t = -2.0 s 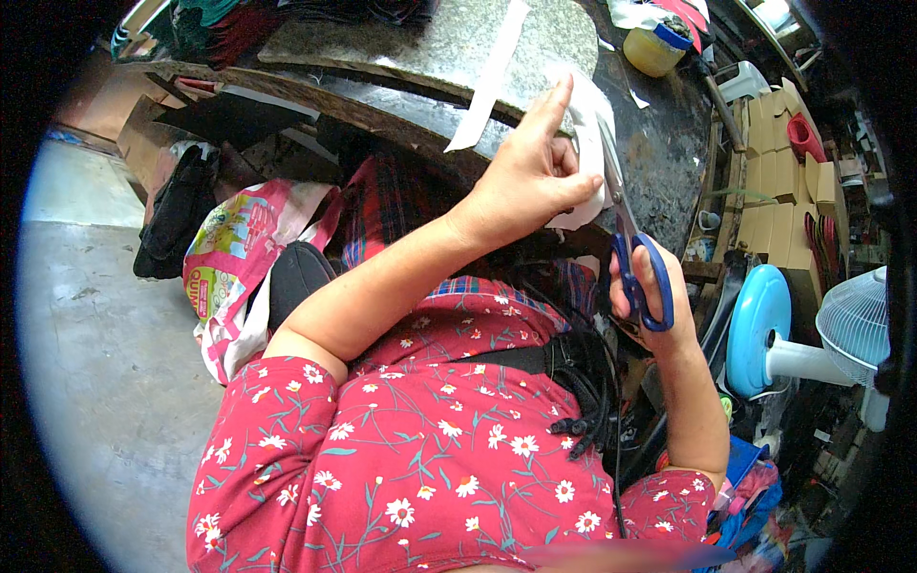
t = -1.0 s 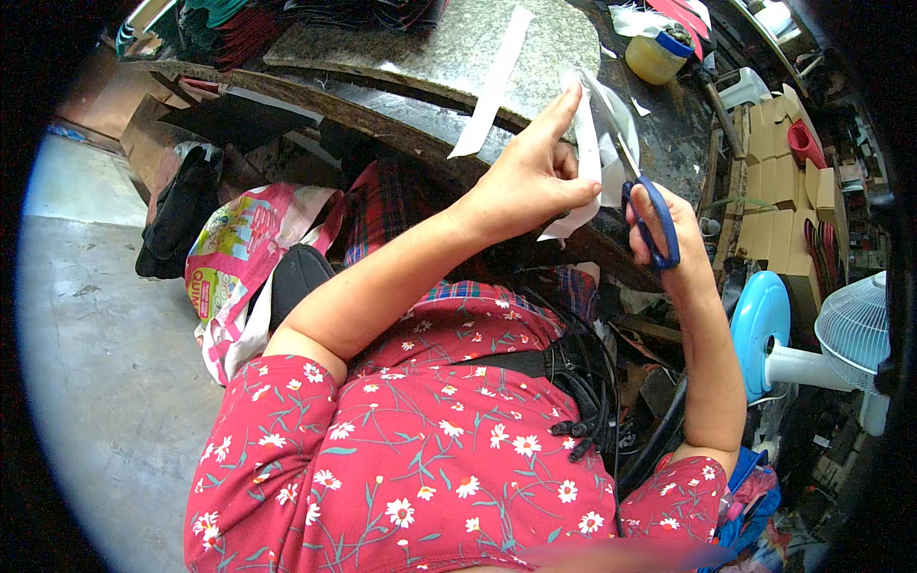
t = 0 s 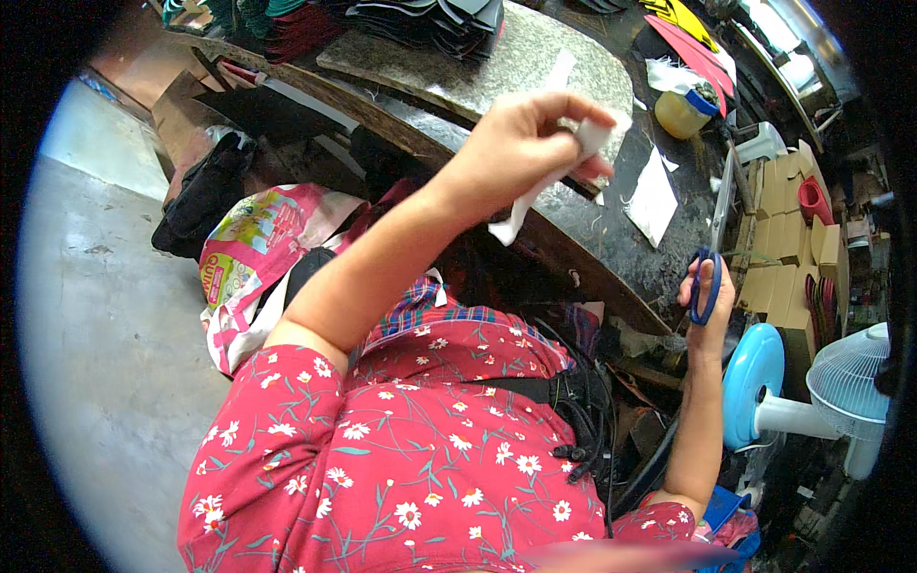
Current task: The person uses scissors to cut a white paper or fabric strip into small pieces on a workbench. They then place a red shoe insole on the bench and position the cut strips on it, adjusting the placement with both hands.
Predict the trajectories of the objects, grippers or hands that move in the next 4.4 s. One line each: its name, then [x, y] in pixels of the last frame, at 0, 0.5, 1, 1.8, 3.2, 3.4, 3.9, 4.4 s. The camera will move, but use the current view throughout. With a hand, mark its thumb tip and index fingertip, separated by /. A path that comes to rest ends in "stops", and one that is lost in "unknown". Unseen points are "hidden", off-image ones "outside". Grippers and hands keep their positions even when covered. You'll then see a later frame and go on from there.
blue-handled scissors: [714, 244] [713, 244] [708, 277] [666, 330] [644, 330] [646, 330] [650, 330] [643, 319]
white fabric piece: [652, 199] [652, 199] [671, 175] [646, 199] [667, 197] [671, 198] [680, 204] [653, 204]
white fabric strip: [559, 169] [574, 87] [538, 140] stops
left hand: [576, 146]/[604, 128] [585, 125]/[598, 106] [660, 227]/[654, 207] [632, 215]/[650, 160] [644, 262]/[650, 151] [642, 265]/[649, 151] [640, 297]/[662, 175] [635, 240]/[631, 145]
right hand: [708, 258]/[695, 269] [710, 257]/[694, 266] [702, 295]/[687, 305] [667, 377]/[646, 357] [639, 373]/[625, 366] [643, 379]/[626, 364] [655, 375]/[623, 354] [639, 363]/[623, 358]

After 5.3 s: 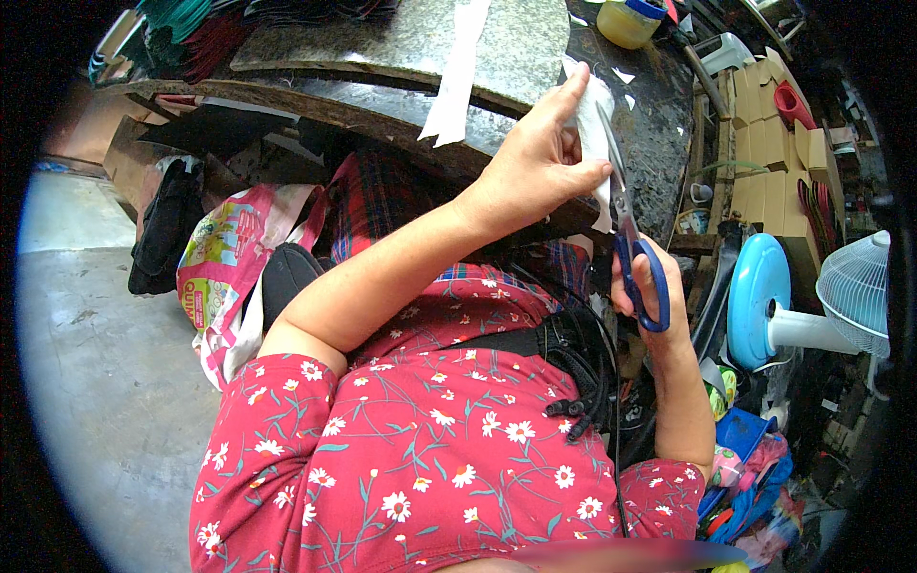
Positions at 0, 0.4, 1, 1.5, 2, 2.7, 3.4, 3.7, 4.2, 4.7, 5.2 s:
blue-handled scissors: [625, 222] [629, 198] [632, 176] [634, 181] [626, 176] [625, 175] [609, 168] [604, 152] [666, 109] stops
white fabric piece: [595, 129] [601, 126] [616, 112] [606, 138] [602, 154] [581, 146] [573, 147] [570, 141] [572, 132] stops
white fabric strip: hidden hidden [583, 134] [531, 110] [517, 106] [504, 96] [472, 81] [470, 85] [449, 50] stops
left hand: [609, 171]/[581, 72] [614, 175]/[590, 77] [583, 139]/[593, 102] [520, 112]/[562, 97] [508, 101]/[553, 88] [507, 94]/[547, 82] [477, 87]/[524, 68] [478, 92]/[525, 73] [465, 27]/outside [453, 11]/outside [443, 14]/outside
right hand: [643, 252]/[612, 264] [637, 225]/[612, 240] [652, 201]/[620, 230] [654, 217]/[623, 239] [635, 213]/[621, 230] [632, 194]/[625, 223] [635, 185]/[608, 222] [627, 162]/[610, 203] [653, 128]/[648, 137] [669, 123]/[652, 134] [662, 117]/[649, 130]

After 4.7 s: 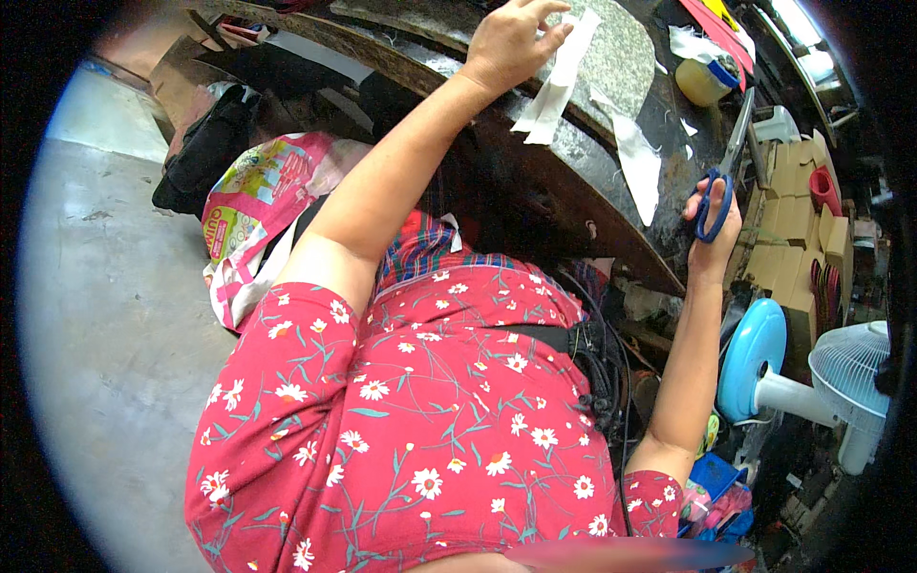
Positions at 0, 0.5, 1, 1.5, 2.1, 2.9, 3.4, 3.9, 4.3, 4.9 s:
blue-handled scissors: [724, 169] [722, 164] [719, 160] [718, 155] [719, 159] [717, 163] [749, 174] [703, 275] [672, 295] [674, 287]
white fabric piece: [638, 165] [638, 165] [638, 165] [638, 165] [638, 165] [660, 138] [669, 177] [669, 146] [680, 161] [676, 173]
left hand: [564, 27]/[564, 6] [552, 26]/[559, 14] [557, 24]/[556, 18] [557, 28]/[559, 20] [612, 126]/[641, 119] [633, 114]/[640, 126] [657, 182]/[678, 173] [657, 183]/[678, 121] [672, 207]/[681, 128] [664, 233]/[669, 124]
right hand: [719, 180]/[700, 185] [714, 173]/[699, 181] [712, 168]/[698, 176] [710, 165]/[694, 170] [711, 168]/[695, 174] [709, 172]/[695, 178] [694, 195]/[708, 179] [700, 308]/[679, 302] [655, 334]/[647, 323] [666, 323]/[649, 315]

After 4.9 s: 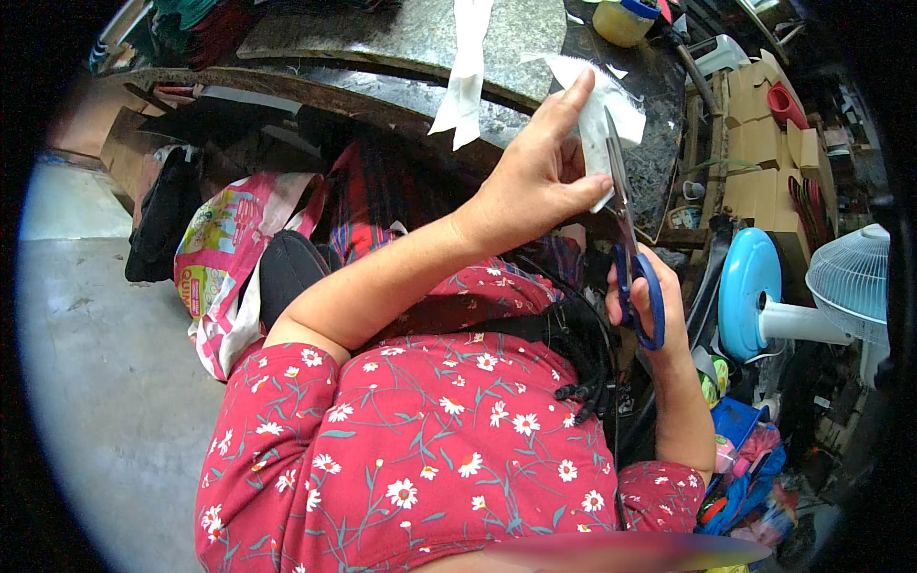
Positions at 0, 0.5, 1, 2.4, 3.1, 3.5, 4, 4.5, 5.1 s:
blue-handled scissors: [629, 241] [628, 241] [631, 234] [640, 198] [619, 135] [631, 67] stops
white fabric piece: [605, 120] [611, 137] [606, 136] [574, 125] [553, 135] [577, 127] [553, 120] stops
left hand: [607, 186]/[584, 71] [611, 194]/[592, 79] [606, 185]/[589, 94] [576, 105]/[596, 114] [560, 130]/[567, 97] [577, 123]/[567, 72] [429, 44]/[427, 23] [511, 99]/[485, 56] [529, 103]/[513, 63]
right hand: [629, 282]/[614, 276] [629, 283]/[608, 275] [635, 261]/[618, 274] [649, 220]/[626, 242] [635, 156]/[655, 151] [597, 117]/[602, 121] [662, 13]/[665, 11] [584, 109]/[589, 81] [625, 98]/[619, 71]

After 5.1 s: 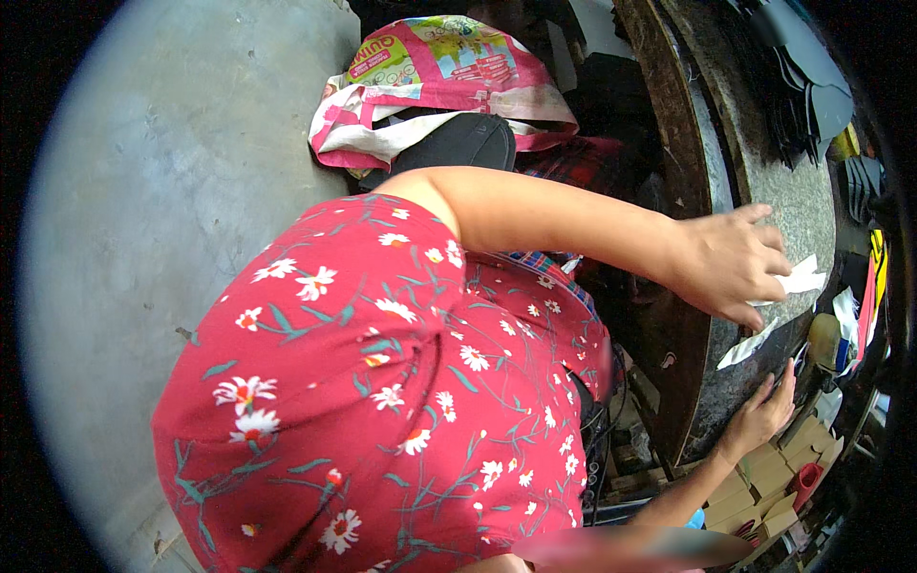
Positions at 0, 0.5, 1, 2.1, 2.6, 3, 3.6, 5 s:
red shoe piece with black seams: [867, 301] [867, 301] [867, 301] hidden [846, 312] [737, 34] [709, 16] [742, 91]
wooden-handled hammer: [806, 415] [806, 415] [806, 415] [806, 415] [806, 415] [806, 415] [810, 389] [806, 383]
left hand: [754, 328]/[780, 297] [674, 264]/[698, 260] [723, 211]/[754, 210] [774, 237]/[799, 214] [846, 374]/[883, 231] unknown
right hand: [773, 377]/[792, 361] [764, 384]/[777, 373] [764, 385]/[781, 375] unknown

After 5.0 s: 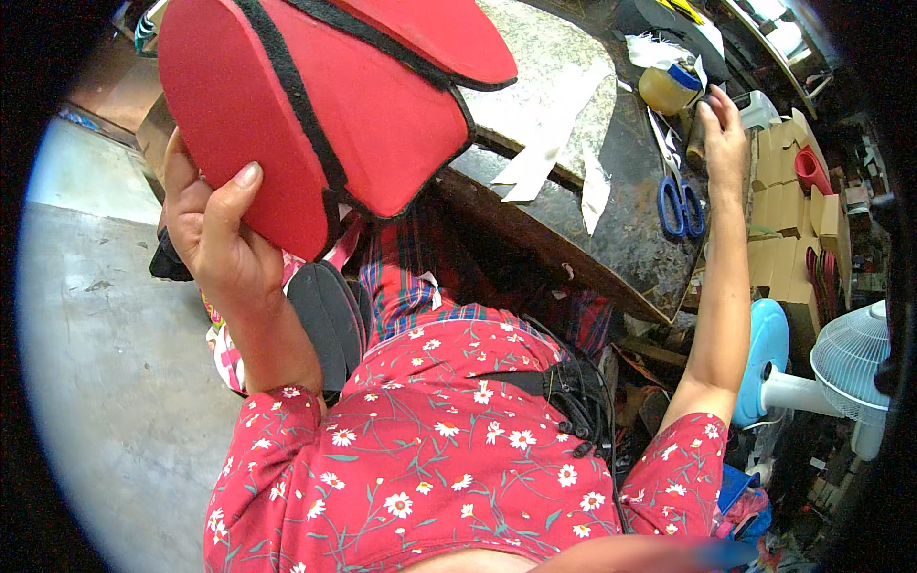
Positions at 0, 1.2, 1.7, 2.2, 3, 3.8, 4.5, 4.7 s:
white fabric strip: [547, 132] [625, 117] [635, 97] [640, 128] [633, 97] hidden hidden hidden
white fabric strip: [549, 143] [661, 132] [670, 124] [654, 144] [651, 114] hidden hidden hidden
white fabric strip: [557, 117] [657, 79] [656, 74] [609, 81] [607, 97] [629, 110] [486, 121] [494, 116]
red shoe piece with black seams: [337, 100] [528, 162] [542, 119] [538, 144] [538, 144] [531, 96] [538, 154] [533, 152]
left hand: [242, 167]/[207, 105] [473, 135]/[486, 90] [507, 81]/[523, 44] [578, 75]/[585, 81] [570, 73]/[573, 79] [576, 180]/[577, 129] [515, 205]/[516, 158] [517, 203]/[517, 159]
right hand: [704, 103]/[713, 88] [662, 105]/[670, 76] [659, 95]/[661, 79] [618, 119]/[614, 80] [652, 93]/[646, 97] [643, 94]/[631, 100] [522, 118]/[532, 121] [526, 108]/[533, 103]

